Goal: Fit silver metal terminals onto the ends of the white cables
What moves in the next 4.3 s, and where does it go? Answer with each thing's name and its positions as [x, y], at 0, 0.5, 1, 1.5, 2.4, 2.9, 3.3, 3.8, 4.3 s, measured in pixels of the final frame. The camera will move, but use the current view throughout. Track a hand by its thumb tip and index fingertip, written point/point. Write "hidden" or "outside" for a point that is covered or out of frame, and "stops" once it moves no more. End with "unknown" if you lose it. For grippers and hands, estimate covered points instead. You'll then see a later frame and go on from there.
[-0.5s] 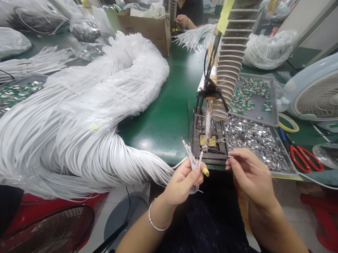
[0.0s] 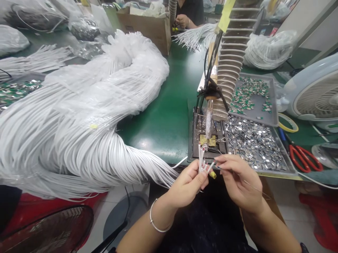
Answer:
bunch of white cable ends: [202, 162] [196, 156] [197, 158] [194, 156] [195, 154] [193, 148] [192, 145] [190, 143] [190, 143]
thin solder wire: [239, 170] [235, 167] [231, 164] [233, 179] [236, 173] [236, 171] [234, 168] [233, 167] [231, 167]
silver metal terminal: [217, 163] [212, 161] [212, 164] [209, 162] [212, 160] [211, 153] [210, 149] stops
left hand: [208, 172]/[210, 172] [207, 160]/[206, 164] [211, 164]/[208, 166] [206, 160]/[204, 164] [208, 163]/[206, 166] [206, 155]/[203, 161] [206, 153]/[203, 157] [204, 151]/[201, 155] [203, 151]/[200, 155]
right hand: [221, 171]/[218, 169] [217, 162]/[214, 164] [214, 161]/[212, 167] [213, 167]/[210, 167] [225, 166]/[220, 153] [223, 166]/[218, 160] [223, 163]/[216, 158] [220, 163]/[215, 157] [219, 162]/[213, 156]

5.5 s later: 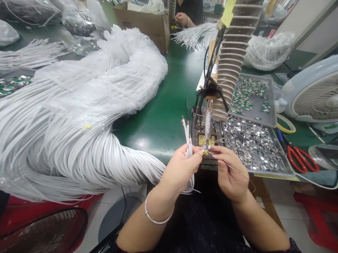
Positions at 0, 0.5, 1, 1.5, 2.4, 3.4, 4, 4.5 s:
bunch of white cable ends: [189, 145] [188, 143] [187, 143] [190, 149] [188, 157] [191, 156] [195, 157] [199, 162]
thin solder wire: [231, 167] [231, 165] [230, 165] [231, 170] [253, 147] [240, 171] [235, 166] [232, 164]
silver metal terminal: [209, 148] [209, 145] [208, 145] [209, 151] [220, 168] [219, 173] hidden hidden
left hand: [203, 152]/[197, 155] [203, 149]/[198, 153] [202, 149]/[197, 154] [204, 155]/[201, 159] [195, 169]/[195, 166] [206, 163]/[200, 160] [208, 161]/[206, 161] [212, 166]/[208, 168]
right hand: [219, 162]/[213, 159] [219, 159]/[213, 156] [218, 160]/[212, 155] [217, 164]/[212, 160] [236, 143]/[233, 140] [223, 164]/[220, 168] [217, 163]/[214, 165] [214, 163]/[214, 168]

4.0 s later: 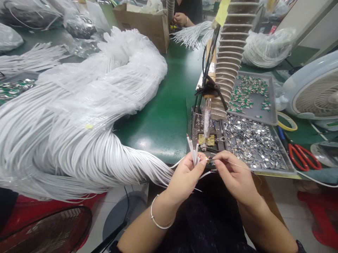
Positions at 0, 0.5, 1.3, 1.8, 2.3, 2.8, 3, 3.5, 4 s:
bunch of white cable ends: [195, 156] [199, 160] [196, 158] [196, 156] [194, 152] [193, 148] [192, 147] [190, 144] [188, 144]
silver metal terminal: [212, 162] [212, 164] [214, 162] [213, 162] [213, 158] [212, 154] [211, 152] [210, 148] [209, 147]
left hand: [207, 159]/[206, 160] [211, 164]/[208, 167] [209, 163]/[207, 166] [210, 165]/[206, 169] [207, 160]/[206, 164] [207, 157]/[206, 160] [206, 155]/[206, 158] [204, 152]/[202, 157] [202, 151]/[200, 155]
right hand: [217, 161]/[214, 163] [214, 161]/[213, 167] [217, 162]/[214, 163] [218, 161]/[213, 160] [228, 165]/[220, 158] [223, 163]/[218, 161] [222, 162]/[218, 160] [219, 159]/[214, 156] [218, 159]/[211, 155]

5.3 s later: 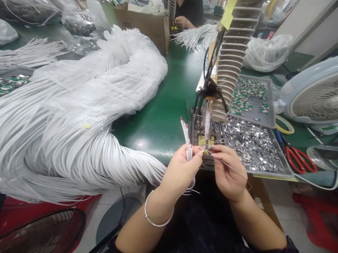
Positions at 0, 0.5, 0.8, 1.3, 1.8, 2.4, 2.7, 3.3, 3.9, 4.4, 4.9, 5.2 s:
bunch of white cable ends: [188, 145] [187, 144] [187, 144] [188, 149] [185, 155] [188, 159] [188, 160] [189, 159] [190, 156] [193, 158] stops
thin solder wire: [229, 167] [228, 165] [228, 165] [228, 169] [235, 169] [259, 166] [255, 151] [252, 147] [240, 167] [233, 172] [232, 168] [231, 167]
silver metal terminal: [208, 148] [208, 145] [208, 146] [207, 149] [208, 170] [208, 182] [218, 174] [220, 176] [218, 179] [217, 181] [218, 188] [219, 190]
silver metal terminal: hidden hidden hidden hidden hidden hidden hidden hidden [219, 165] [210, 162] stops
left hand: [201, 152]/[200, 157] [201, 150]/[199, 155] [201, 150]/[200, 154] [203, 154]/[200, 158] [196, 155]/[202, 162] [198, 160]/[200, 163] [200, 171]/[195, 166] [200, 167]/[199, 165] [202, 159]/[200, 158] [206, 161]/[205, 165] [208, 163]/[206, 164] [212, 166]/[209, 168]
right hand: [215, 159]/[211, 157] [215, 158]/[211, 155] [213, 157]/[209, 154] [215, 160]/[210, 158] [223, 167]/[218, 163] [249, 160]/[239, 154] [235, 144]/[232, 142] [233, 143]/[230, 140] [221, 162]/[218, 162] [214, 166]/[210, 165] stops

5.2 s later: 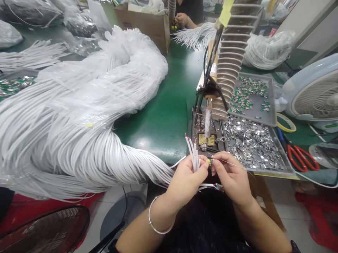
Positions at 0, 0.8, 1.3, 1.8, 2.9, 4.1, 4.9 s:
bunch of white cable ends: [195, 156] [190, 149] [190, 144] stops
thin solder wire: [231, 164] [239, 169] [233, 166] [232, 163] [229, 163] [230, 161] [229, 165]
silver metal terminal: [211, 162] [209, 154] [210, 149] [209, 146] stops
left hand: [212, 164]/[210, 165] [204, 156]/[203, 157] [209, 151]/[204, 153] [204, 152]/[201, 149] stops
right hand: [214, 161]/[211, 163] [228, 165]/[224, 157] [222, 163]/[217, 160] [220, 159]/[215, 156] [218, 160]/[213, 155] [218, 156]/[214, 154] [216, 156]/[210, 154]

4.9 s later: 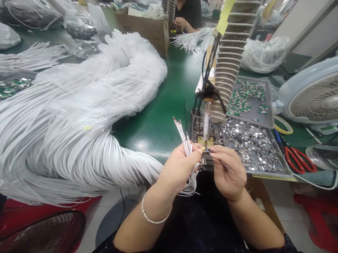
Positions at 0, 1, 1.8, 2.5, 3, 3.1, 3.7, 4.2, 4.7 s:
bunch of white cable ends: [187, 145] [185, 164] [188, 158] [199, 161] [197, 160] [196, 159] [194, 161] [193, 160] [196, 161]
thin solder wire: [228, 168] [240, 179] [252, 153] [234, 170] [233, 172] [233, 172] [235, 174] [235, 180] [234, 174]
silver metal terminal: [208, 149] [219, 173] [210, 181] [215, 189] [215, 188] [214, 186] [212, 179] [212, 182] hidden
left hand: [204, 153]/[200, 152] [196, 160]/[202, 171] [199, 163]/[197, 160] [211, 168]/[208, 171] [206, 163]/[209, 169] [205, 162]/[208, 168] [208, 164]/[206, 170] [208, 163]/[205, 168] [211, 167]/[209, 173]
right hand: [215, 158]/[209, 157] [226, 175]/[221, 171] [236, 147]/[232, 145] [215, 164]/[212, 166] [221, 165]/[212, 162] [220, 166]/[211, 161] [216, 168]/[213, 167] [216, 171]/[212, 171] [217, 168]/[212, 166]

